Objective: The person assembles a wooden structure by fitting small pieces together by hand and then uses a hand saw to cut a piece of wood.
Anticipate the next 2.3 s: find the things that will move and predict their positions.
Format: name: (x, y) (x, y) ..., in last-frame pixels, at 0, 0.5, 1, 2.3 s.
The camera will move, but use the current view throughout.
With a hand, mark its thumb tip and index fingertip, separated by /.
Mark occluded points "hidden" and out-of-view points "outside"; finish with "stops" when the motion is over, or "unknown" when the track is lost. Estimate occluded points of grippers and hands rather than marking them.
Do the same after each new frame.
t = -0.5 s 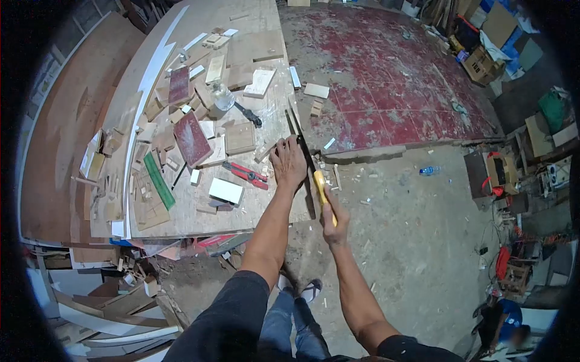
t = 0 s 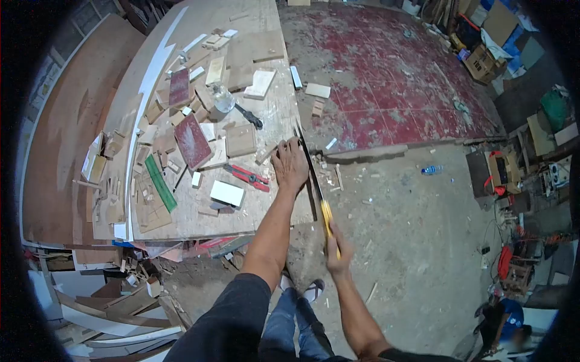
hand saw with yellow handle: (320, 194) (315, 179) (311, 163) (314, 173)
right hand: (331, 236)/(332, 219) (327, 224)/(326, 208) (324, 205)/(326, 187) (328, 213)/(328, 197)

